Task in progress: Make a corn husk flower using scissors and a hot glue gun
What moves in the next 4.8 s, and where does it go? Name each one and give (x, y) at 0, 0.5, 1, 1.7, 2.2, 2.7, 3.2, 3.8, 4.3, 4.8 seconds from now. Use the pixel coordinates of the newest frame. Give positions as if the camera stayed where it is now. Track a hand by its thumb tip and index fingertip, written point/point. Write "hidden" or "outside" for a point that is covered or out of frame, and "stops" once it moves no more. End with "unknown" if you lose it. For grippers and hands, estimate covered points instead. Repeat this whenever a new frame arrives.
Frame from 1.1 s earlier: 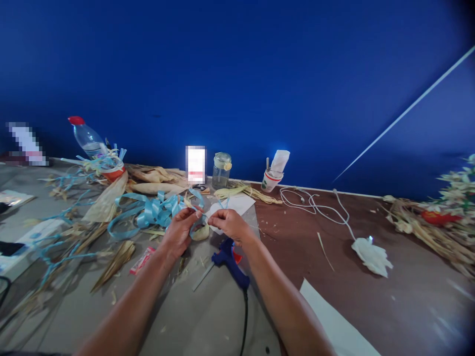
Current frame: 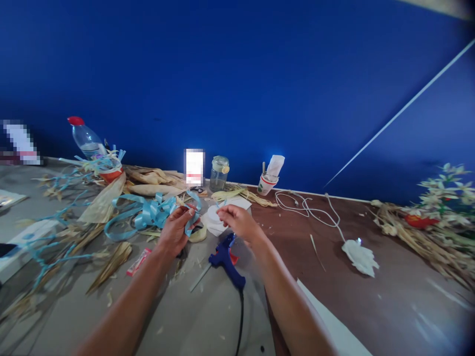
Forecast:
black-handled scissors: hidden hidden (182, 243) (182, 243) (178, 241) (184, 240) (235, 208) (240, 213) (230, 215) (236, 203)
long light blue ribbon: (149, 214) (149, 214) (149, 214) (149, 214) (149, 214) (149, 214) (180, 205) (176, 211) (171, 212) (172, 210)
small husk flower with blue stem: (190, 215) (205, 216) (207, 233) (183, 212) (169, 210) (170, 208) (174, 211) (199, 227) (202, 230) hidden
small husk sprig with blue stem: hidden hidden (217, 230) (217, 207) stops
left hand: (197, 209)/(193, 209) (201, 217)/(200, 209) (209, 230)/(211, 231) (184, 205)/(180, 206) (165, 200)/(163, 201) (166, 199)/(163, 202) (168, 200)/(166, 204) (202, 226)/(197, 221) (204, 230)/(199, 227) (174, 201)/(171, 200)
right hand: (217, 213)/(217, 216) (214, 215)/(215, 218) (219, 225)/(219, 230) (209, 219)/(209, 224) (181, 246)/(181, 248) (189, 253)/(189, 252) (238, 191)/(236, 200) (237, 187)/(236, 200) (222, 196)/(223, 207) (248, 183)/(244, 194)

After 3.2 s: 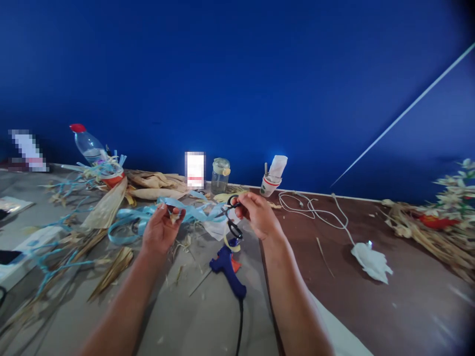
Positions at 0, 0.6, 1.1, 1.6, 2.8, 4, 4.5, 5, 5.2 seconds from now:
black-handled scissors: (230, 218) (234, 224) (222, 228) (232, 212) (202, 205) (213, 201) (225, 201) (182, 232) (181, 239)
long light blue ribbon: (174, 214) (171, 219) (166, 220) (171, 215) (145, 221) stops
small husk flower with blue stem: (174, 216) (199, 233) (201, 236) hidden (199, 226) (208, 229) (186, 220) (179, 212) (177, 211)
left hand: (167, 204)/(166, 208) (202, 231)/(197, 226) (204, 235)/(199, 232) (174, 205)/(171, 205) (200, 222)/(201, 221) (211, 227)/(210, 228) (192, 211)/(188, 211) (182, 209)/(178, 205) (180, 208)/(176, 204)
right hand: (238, 195)/(237, 204) (237, 191)/(236, 204) (222, 200)/(223, 212) (248, 187)/(245, 198) (210, 207)/(209, 195) (213, 206)/(216, 196) (226, 206)/(221, 190) (189, 238)/(188, 238) (184, 252)/(191, 253)

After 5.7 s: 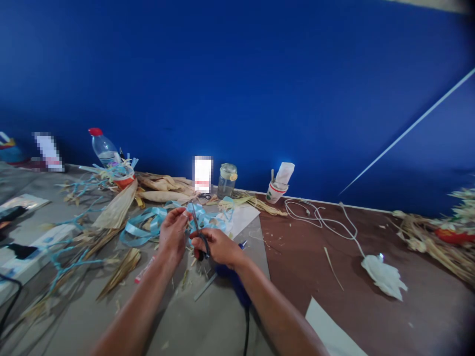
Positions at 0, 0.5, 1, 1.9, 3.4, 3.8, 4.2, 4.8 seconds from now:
black-handled scissors: (199, 233) (200, 229) (200, 229) (200, 231) (202, 230) (203, 232) (204, 229) (214, 231)
small husk flower with blue stem: (188, 215) (194, 217) (194, 217) (195, 220) (195, 219) (195, 218) (197, 219) (194, 214)
left hand: (192, 211)/(185, 210) (199, 214)/(193, 214) (200, 215)/(194, 214) (201, 216)/(195, 217) (202, 218)/(201, 215) (202, 217)/(201, 216) (202, 218)/(202, 217) (198, 213)/(193, 203)
right hand: (187, 242)/(187, 244) (192, 230)/(192, 249) (191, 230)/(193, 252) (189, 234)/(196, 250) (193, 229)/(198, 254) (191, 232)/(199, 249) (195, 228)/(199, 251) (199, 230)/(211, 238)

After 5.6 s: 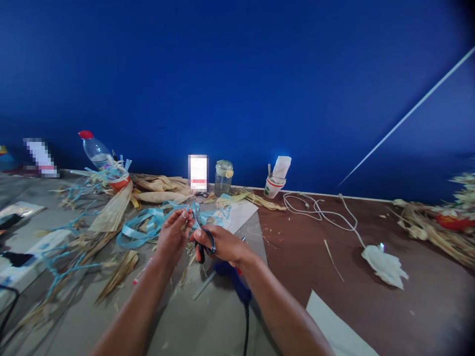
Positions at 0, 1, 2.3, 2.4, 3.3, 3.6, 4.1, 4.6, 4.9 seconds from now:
black-handled scissors: (202, 232) (207, 231) (200, 229) (200, 229) (202, 233) (202, 238) (192, 248) (188, 244) (188, 244)
small husk flower with blue stem: (187, 218) (192, 211) (193, 215) (193, 215) (184, 220) (185, 221) (190, 223) (193, 217) (203, 224)
left hand: (190, 212)/(189, 213) (193, 214)/(191, 202) (193, 215)/(196, 209) (193, 215)/(195, 207) (185, 214)/(181, 211) (185, 216)/(182, 211) (191, 218)/(186, 214) (193, 216)/(188, 213) (204, 219)/(204, 218)
right hand: (190, 231)/(191, 251) (204, 225)/(196, 246) (196, 226)/(191, 243) (196, 225)/(192, 242) (202, 241)/(206, 224) (204, 243)/(202, 226) (189, 254)/(188, 247) (207, 218)/(199, 214) (210, 222)/(203, 216)

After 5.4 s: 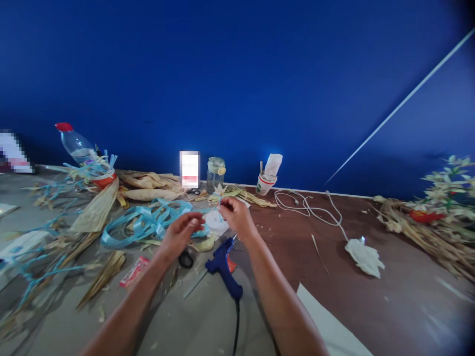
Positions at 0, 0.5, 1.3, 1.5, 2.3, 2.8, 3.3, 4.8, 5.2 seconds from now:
small husk flower with blue stem: (220, 195) (220, 206) (222, 205) (222, 207) stops
pale corn husk strip: (204, 244) hidden hidden hidden hidden hidden hidden (198, 224) (198, 220)
left hand: (197, 219)/(204, 216) (216, 242)/(218, 235) (221, 246)/(220, 230) (220, 245)/(220, 230) (219, 244)/(220, 230) (216, 241)/(219, 230) (158, 213)/(168, 209) (194, 224)/(194, 219) (193, 221)/(188, 217)
right hand: (217, 207)/(215, 208) (223, 218)/(223, 222) (228, 214)/(226, 217) (228, 216)/(225, 218) (226, 218)/(224, 219) (230, 221)/(227, 221) (188, 253)/(196, 244) (207, 226)/(201, 223) (208, 221)/(204, 221)

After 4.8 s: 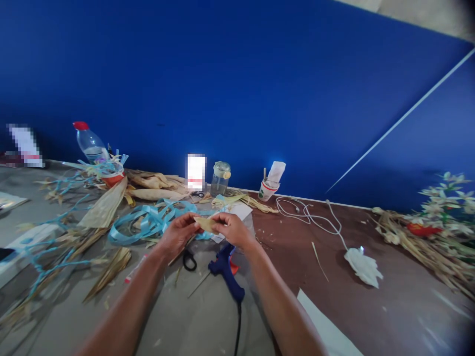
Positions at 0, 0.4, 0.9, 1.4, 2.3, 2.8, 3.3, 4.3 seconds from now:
black-handled scissors: (188, 255) (188, 255) (188, 255) (188, 255) (188, 255) (188, 255) (188, 242) (189, 257)
pale corn husk strip: (206, 223) (206, 220) (211, 222) (214, 221) (215, 204) (187, 224) (184, 215) (178, 214)
left hand: (201, 224)/(201, 219) (200, 220)/(196, 217) (205, 221)/(200, 221) (200, 222)/(197, 224) (193, 211)/(192, 208) (193, 212)/(192, 212) (190, 208)/(185, 211) (184, 206)/(182, 212)
right hand: (213, 227)/(207, 223) (214, 222)/(210, 221) (217, 227)/(216, 228) (230, 223)/(228, 225) (222, 214)/(222, 220) (190, 241)/(194, 241) (184, 263)/(187, 255) (197, 242)/(194, 239)

